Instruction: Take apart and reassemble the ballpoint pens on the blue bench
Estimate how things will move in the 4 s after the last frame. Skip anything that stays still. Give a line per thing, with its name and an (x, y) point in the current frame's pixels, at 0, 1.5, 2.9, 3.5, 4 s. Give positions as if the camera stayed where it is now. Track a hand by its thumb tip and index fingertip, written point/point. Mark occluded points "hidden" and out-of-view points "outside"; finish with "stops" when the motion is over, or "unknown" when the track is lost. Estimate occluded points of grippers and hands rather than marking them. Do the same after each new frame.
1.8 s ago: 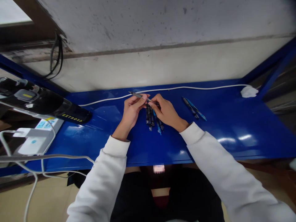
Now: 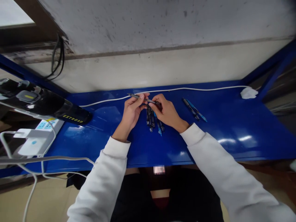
grey-grip ballpoint pen: (143, 99) (146, 98) (174, 105) (174, 104) (171, 104)
left hand: (146, 94)/(147, 96) (145, 94)/(145, 99) (139, 90)/(144, 96) (140, 91)/(144, 96) (150, 101)/(148, 103)
right hand: (150, 104)/(153, 102) (152, 100)/(156, 105) (183, 86)/(183, 99) (183, 85)/(183, 99) (174, 85)/(181, 97)

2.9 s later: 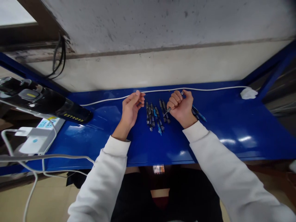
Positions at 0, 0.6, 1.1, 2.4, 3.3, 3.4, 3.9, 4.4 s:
grey-grip ballpoint pen: (173, 105) (174, 104) (171, 104) (201, 103) (194, 106) stops
black ballpoint pen: (195, 115) (195, 115) (195, 115) (190, 107) (187, 109) (187, 109) (184, 111) (182, 111)
blue ballpoint pen: (198, 113) (198, 113) (198, 113) (194, 107) (190, 108) (190, 108) (188, 111) (187, 112)
left hand: (139, 90)/(144, 95) (140, 91)/(144, 96) (150, 101)/(148, 103) (148, 107)/(150, 106) (149, 106)/(149, 105) (148, 106)/(149, 104) (147, 105)/(148, 103) (146, 107)/(145, 103)
right hand: (183, 87)/(183, 99) (183, 85)/(183, 99) (174, 85)/(180, 97) (190, 110)/(192, 103) (187, 112)/(188, 108) (188, 112)/(189, 108) (183, 120)/(185, 110) (183, 119)/(186, 110)

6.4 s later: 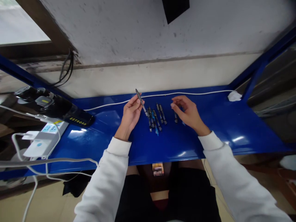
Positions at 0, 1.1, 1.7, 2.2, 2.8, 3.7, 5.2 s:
grey-grip ballpoint pen: (142, 102) (146, 108) (146, 107) (147, 107) (147, 106) (148, 104) (149, 105)
left hand: (141, 100)/(140, 95) (141, 100)/(143, 98) (140, 97)/(144, 96) (142, 97)/(143, 97) (143, 98)/(142, 102) (144, 99)/(144, 97) (147, 101)/(144, 102)
right hand: (171, 105)/(172, 102) (146, 110)/(149, 111) (144, 108)/(145, 111) (146, 104)/(146, 112) (145, 106)/(145, 112) (147, 106)/(147, 108) (148, 106)/(150, 108)

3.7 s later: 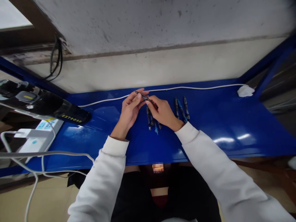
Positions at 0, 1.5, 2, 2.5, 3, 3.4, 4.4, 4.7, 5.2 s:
grey-grip ballpoint pen: (147, 100) (148, 101) (147, 100) (147, 99) (141, 96) (136, 94) (135, 96) (135, 96) (141, 96)
left hand: (142, 95)/(142, 92) (145, 97)/(143, 98) (144, 96)/(142, 98) (142, 95)/(140, 95) (136, 92)/(135, 93) (125, 89)/(127, 87) (126, 90)/(128, 88) (128, 90)/(129, 88) (141, 93)/(142, 93)

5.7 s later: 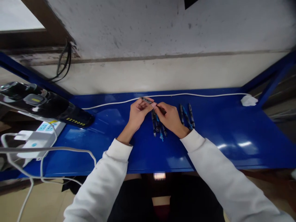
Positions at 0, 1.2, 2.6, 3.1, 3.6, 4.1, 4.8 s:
grey-grip ballpoint pen: (152, 104) (138, 97) (148, 102) (151, 106) (149, 103) (148, 102) (144, 100)
left hand: (156, 105)/(153, 101) (134, 95)/(133, 94) (153, 103)/(150, 100) (157, 108)/(154, 104) (152, 102)/(150, 102) (148, 101)/(146, 99) (143, 98)/(142, 97)
right hand: (154, 107)/(157, 112) (159, 103)/(158, 103) (151, 108)/(155, 104) (151, 109)/(158, 105) (153, 107)/(158, 105) (155, 105)/(156, 110) (155, 105)/(158, 102)

